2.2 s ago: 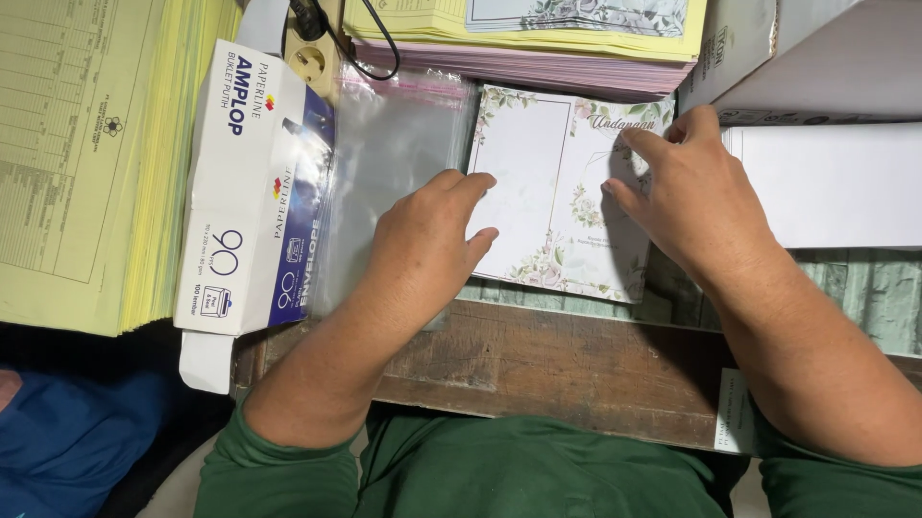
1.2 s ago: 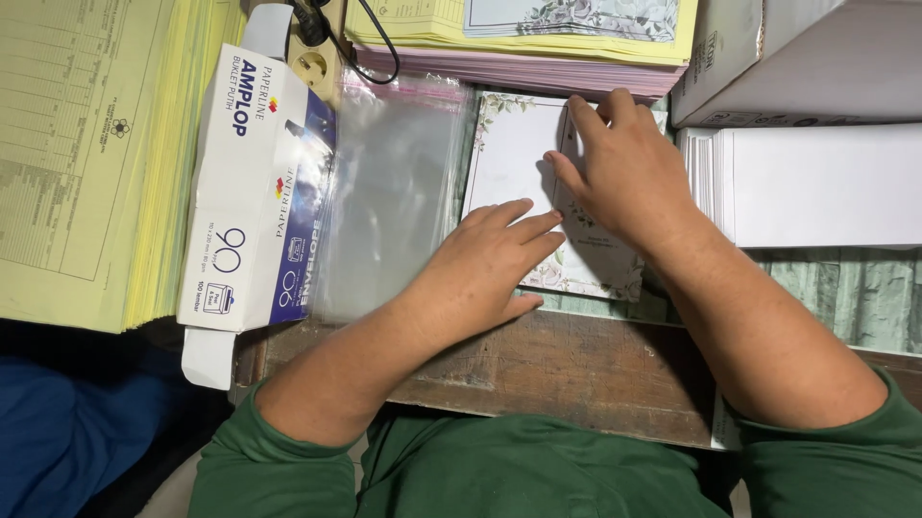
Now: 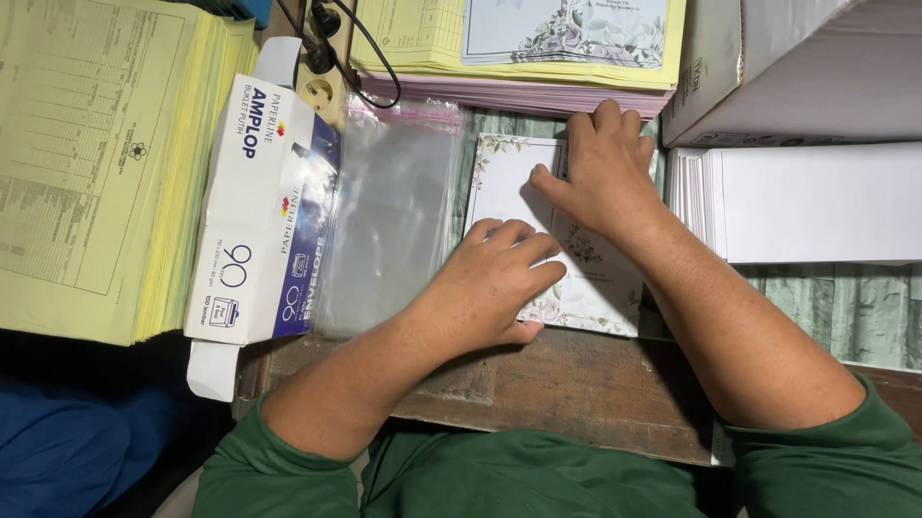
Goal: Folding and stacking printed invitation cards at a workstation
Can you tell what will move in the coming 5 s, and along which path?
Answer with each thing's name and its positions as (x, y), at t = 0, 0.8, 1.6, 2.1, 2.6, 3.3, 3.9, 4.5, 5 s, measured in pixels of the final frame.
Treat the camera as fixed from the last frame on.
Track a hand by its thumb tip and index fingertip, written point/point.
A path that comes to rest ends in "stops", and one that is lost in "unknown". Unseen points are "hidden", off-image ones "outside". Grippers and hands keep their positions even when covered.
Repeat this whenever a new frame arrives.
stack of floral invitation cards: (556, 233) (567, 238) (579, 238) (611, 208) (624, 193) (635, 199) (623, 206) (622, 194) (589, 188)
left hand: (532, 326)/(556, 274) (526, 331)/(557, 286) (542, 227)/(531, 215) (517, 213)/(506, 183) (508, 223)/(508, 188) (518, 235)/(519, 197) (526, 233)/(520, 208) (518, 227)/(521, 192) (513, 225)/(516, 192)
right hand: (541, 171)/(574, 138) (560, 187)/(582, 133) (608, 223)/(621, 165) (710, 232)/(749, 184) (626, 233)/(623, 204) (634, 225)/(631, 197) (627, 230)/(624, 204) (630, 225)/(625, 198) (608, 262)/(591, 237)

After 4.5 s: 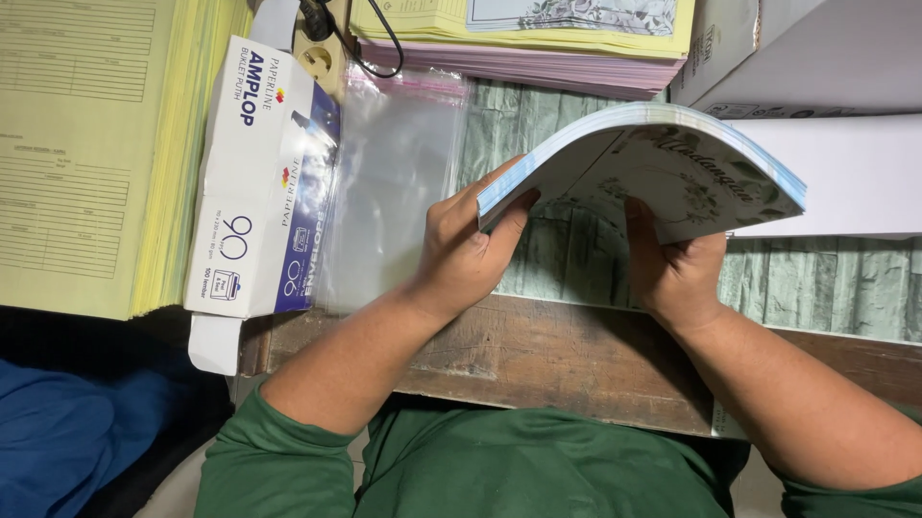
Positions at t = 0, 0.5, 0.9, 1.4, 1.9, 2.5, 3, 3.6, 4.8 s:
stack of floral invitation cards: (631, 165) (596, 160) (602, 162) (607, 172) (611, 173) (609, 170) (590, 160) (571, 198) (568, 201)
left hand: (525, 200)/(529, 163) (519, 198)/(523, 164) (520, 193)/(522, 165) (511, 208)/(516, 167) (516, 203)/(520, 167) (514, 201)/(517, 170) (514, 191)/(502, 172) (489, 192)/(456, 125) (486, 193)/(480, 148)
right hand: (637, 198)/(632, 170) (612, 238)/(596, 212) (626, 217)/(605, 180) (616, 233)/(599, 220) (623, 225)/(607, 197) (629, 226)/(613, 194) (645, 211)/(655, 170) (637, 221)/(660, 183) (630, 240)/(651, 201)

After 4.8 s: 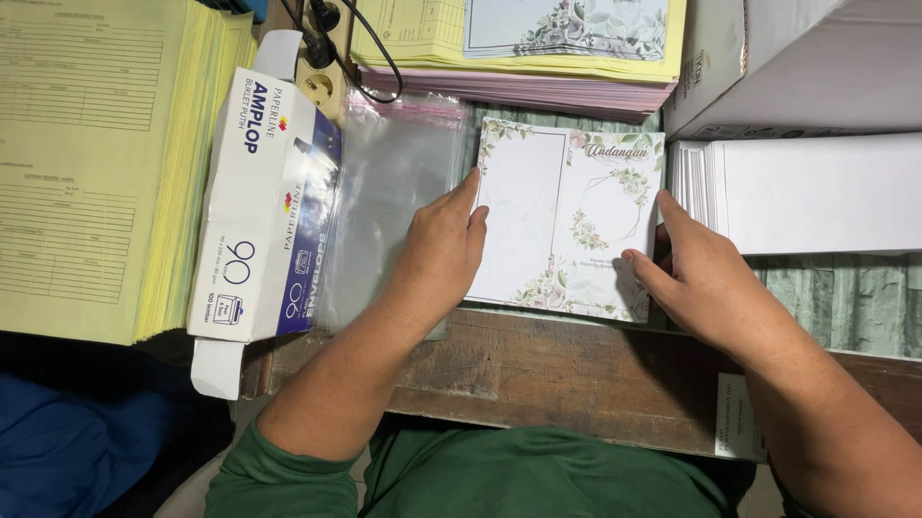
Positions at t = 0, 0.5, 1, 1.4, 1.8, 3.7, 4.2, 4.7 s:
left hand: (483, 213)/(477, 168) (483, 214)/(477, 166) (490, 219)/(453, 151) (495, 218)/(460, 150) (510, 227)/(470, 157) (542, 268)/(539, 254) (544, 275)/(548, 266) (555, 298)/(529, 170)
right hand: (626, 258)/(646, 219) (631, 262)/(662, 185) (634, 269)/(666, 183) (630, 275)/(666, 186) (625, 282)/(654, 196) unknown

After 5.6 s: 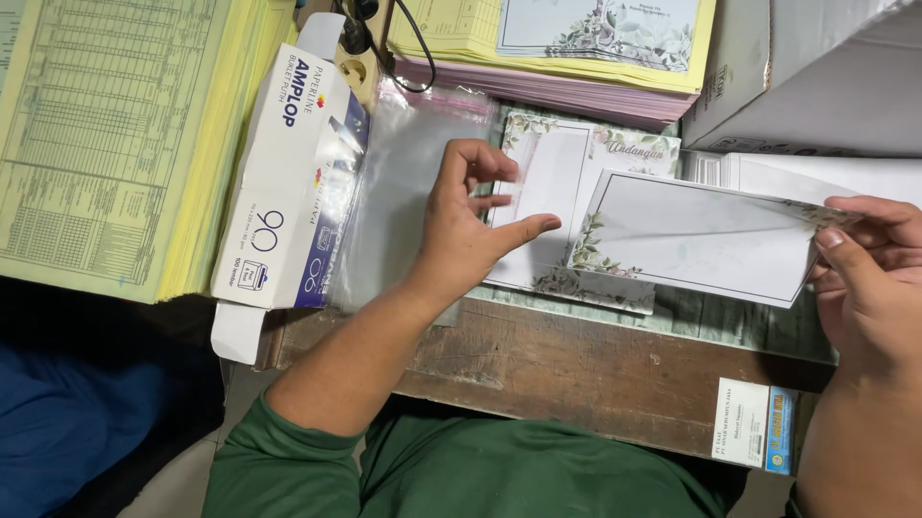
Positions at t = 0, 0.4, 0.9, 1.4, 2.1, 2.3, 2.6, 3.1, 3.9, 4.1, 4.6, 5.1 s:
single floral invitation card: (699, 240) (682, 244) (663, 228) (365, 70) (349, 74) (329, 80) (321, 90) (362, 91) (523, 172) (535, 181) (545, 172) (564, 143)
clear plastic sleeve: (670, 230) (664, 236) (664, 225) (736, 113) (420, 225) (421, 222) (411, 219) (421, 222) (424, 190) stops
left hand: (553, 219)/(501, 180) (560, 223)/(562, 215) (546, 206)/(548, 200) (308, 169)/(272, 133) (293, 189)/(253, 183) (242, 191)/(232, 177) (231, 188)/(205, 152) (255, 191)/(234, 170) (424, 158)/(428, 146) (457, 163)/(462, 148) (538, 227)/(526, 165) (486, 176)/(402, 100)
right hand: (826, 229)/(840, 207) (806, 235)/(819, 210) (806, 236)/(817, 213) (819, 234)/(828, 215) (453, 307)/(422, 285) (447, 324)/(412, 296) (412, 304)/(379, 281) (428, 330)/(412, 290) (535, 247)/(544, 140) (554, 276)/(575, 137) (557, 265)/(576, 137) (669, 208)/(599, 159)

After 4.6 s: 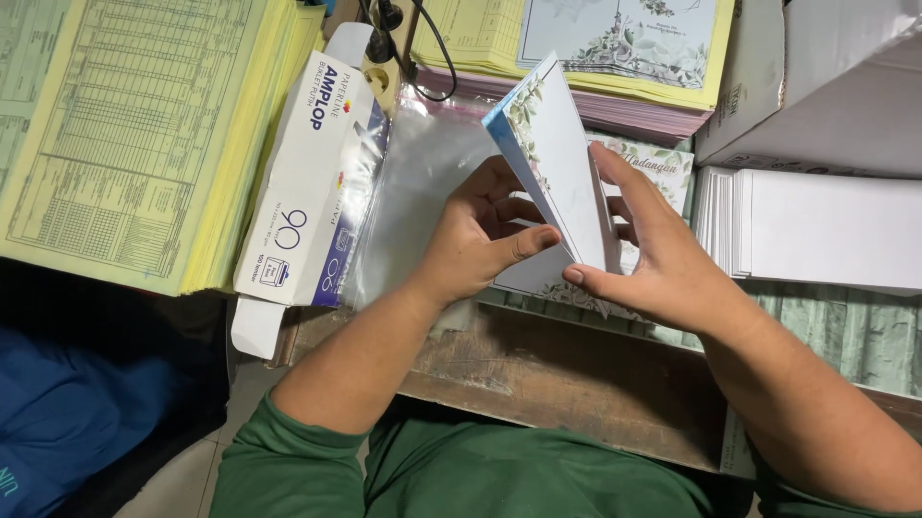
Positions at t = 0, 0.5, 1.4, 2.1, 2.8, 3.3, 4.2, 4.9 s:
single floral invitation card: (559, 180) (579, 152) (549, 180) (568, 195) (611, 214) (603, 220) (593, 225) (595, 219)
left hand: (552, 232)/(541, 172) (501, 182)/(424, 106) (511, 193)/(504, 131) (527, 203)/(522, 137) (522, 193)/(523, 155) (566, 262)/(577, 223) (569, 316)/(585, 267) (576, 311)/(585, 264)
right hand: (568, 270)/(589, 147) (680, 217)/(611, 169) (524, 318)/(549, 205) (583, 294)/(577, 271) (661, 312)/(623, 269) (653, 321)/(611, 285) (607, 251)/(611, 194) (587, 181)/(599, 136)

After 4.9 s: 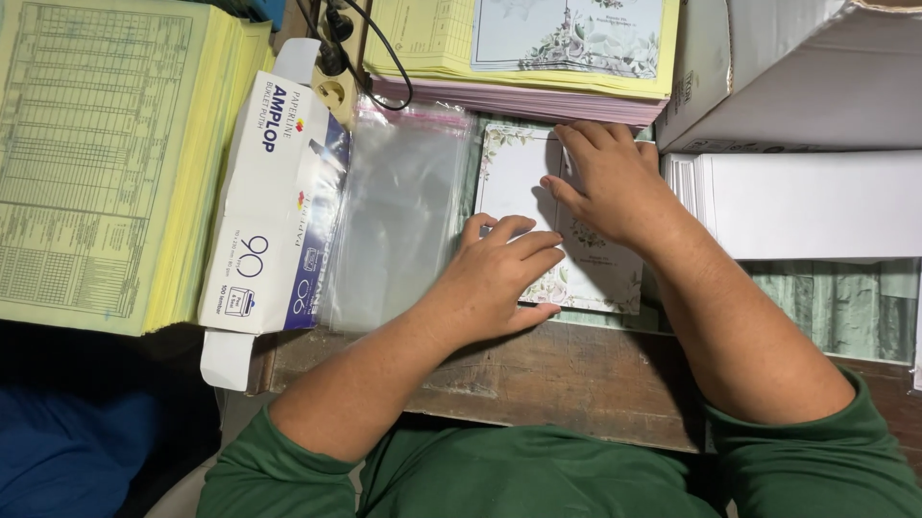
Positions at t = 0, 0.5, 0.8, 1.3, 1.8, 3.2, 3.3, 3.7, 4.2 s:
thin bundle of floral invitation cards: hidden hidden hidden (562, 212) (606, 266) (638, 203) (635, 199) (634, 203) (614, 196)
left hand: (551, 309)/(556, 261) (552, 307)/(557, 257) (553, 307)/(558, 255) (556, 313)/(559, 256) (539, 279)/(523, 241) (551, 245)/(557, 191) (541, 239)/(548, 182) (533, 238)/(545, 189) (510, 235)/(511, 187)
right hand: (551, 178)/(559, 131) (567, 179)/(562, 127) (566, 179)/(559, 126) (585, 164)/(575, 124) (650, 261)/(640, 228) (631, 277)/(694, 228) (633, 274)/(683, 224) (627, 278)/(685, 235) (628, 279)/(690, 233)

